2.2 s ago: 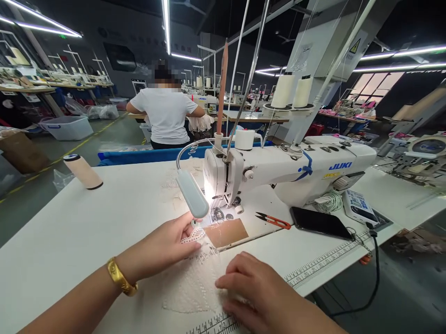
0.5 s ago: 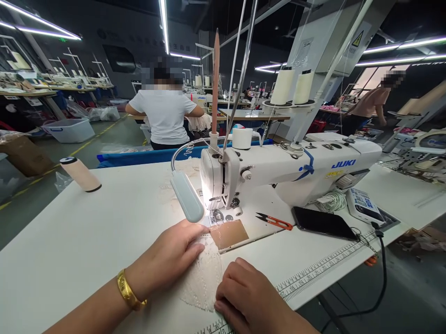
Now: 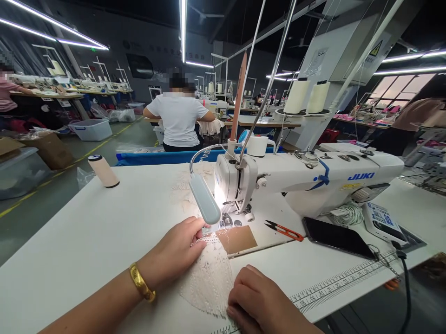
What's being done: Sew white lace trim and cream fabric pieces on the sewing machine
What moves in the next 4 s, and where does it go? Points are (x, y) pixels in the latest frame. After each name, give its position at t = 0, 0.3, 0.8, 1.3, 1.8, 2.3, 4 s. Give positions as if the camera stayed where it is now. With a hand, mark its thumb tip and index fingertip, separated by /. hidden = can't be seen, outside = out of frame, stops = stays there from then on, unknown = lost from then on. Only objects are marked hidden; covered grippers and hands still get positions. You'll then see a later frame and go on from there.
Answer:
white lace piece: (208, 278) (208, 280) (211, 281) (219, 282) (219, 284) (217, 286) (218, 260)
left hand: (203, 241)/(208, 236) (200, 245)/(208, 246) (202, 245)/(212, 250) (211, 246)/(207, 263) (216, 250)/(213, 260) (214, 246)/(213, 259) (217, 235)/(216, 233)
right hand: (231, 306)/(235, 315) (233, 306)/(236, 315) (239, 303)/(242, 310) (235, 308)/(239, 316) (230, 306)/(235, 314) (231, 266)/(226, 269) (231, 252)/(223, 249)

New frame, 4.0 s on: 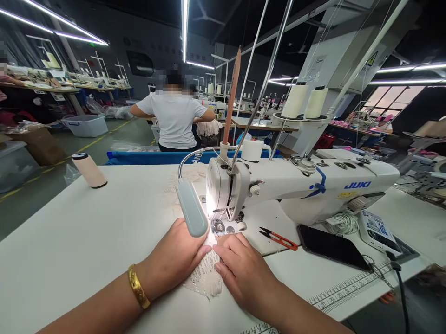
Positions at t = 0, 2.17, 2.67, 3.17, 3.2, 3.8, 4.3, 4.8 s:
white lace piece: (207, 271) (211, 261) (212, 256) (213, 251) (213, 249) (213, 244) (215, 243) (212, 240)
left hand: (208, 243)/(207, 241) (204, 255)/(205, 271) unknown
right hand: (221, 262)/(213, 259) (225, 265)/(221, 276) (226, 261)/(219, 270) (227, 259)/(220, 268) (226, 260)/(219, 269) (228, 257)/(218, 265) (228, 256)/(220, 265) (229, 257)/(222, 268)

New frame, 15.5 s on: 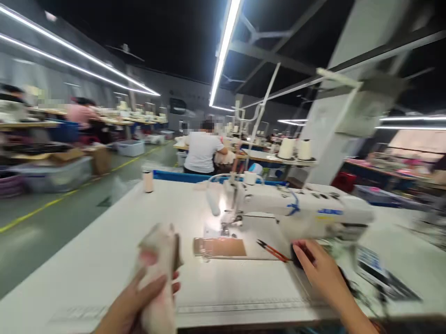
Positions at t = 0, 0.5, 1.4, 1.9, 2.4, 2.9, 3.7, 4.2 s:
stack of cream fabric pieces: (158, 276) (159, 294) (157, 276) (155, 276) (154, 282) stops
brown paper pattern piece: (176, 252) (146, 298) (137, 282) (136, 280) (160, 276) (158, 277) (152, 269) (150, 259)
left hand: (169, 278)/(162, 259) (167, 305)/(160, 257) (156, 262)/(158, 249) (145, 246)/(152, 250) (155, 271)/(152, 256) (146, 276)/(158, 257) (134, 285)/(147, 256) (147, 292)/(148, 251)
right hand: (292, 244)/(290, 246) (166, 272)/(178, 247) (167, 262)/(175, 233) (172, 258)/(177, 234) (174, 266)/(159, 254) (164, 268)/(163, 260) (174, 267)/(175, 266) (172, 251)/(172, 256)

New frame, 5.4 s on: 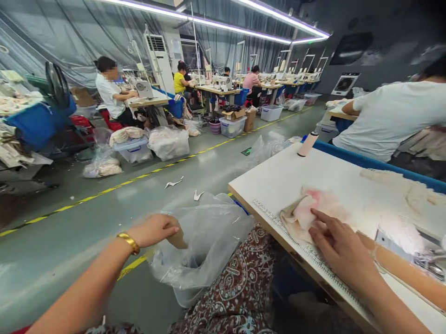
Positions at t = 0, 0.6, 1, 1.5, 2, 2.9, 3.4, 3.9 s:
stack of cream fabric pieces: (312, 215) (308, 211) (303, 209) (297, 205) (293, 206) (294, 202) (291, 205) (291, 205)
left hand: (179, 233)/(175, 234) (293, 217)/(300, 204) (284, 199)/(283, 197) (286, 188)/(278, 187) (299, 192)/(291, 187) unknown
right hand: (309, 228)/(307, 212) (319, 225)/(310, 216) (323, 227)/(314, 221) (321, 224)/(309, 211) (311, 197)/(296, 187) (328, 213)/(318, 210) (313, 197)/(302, 193) (309, 211)/(298, 204)

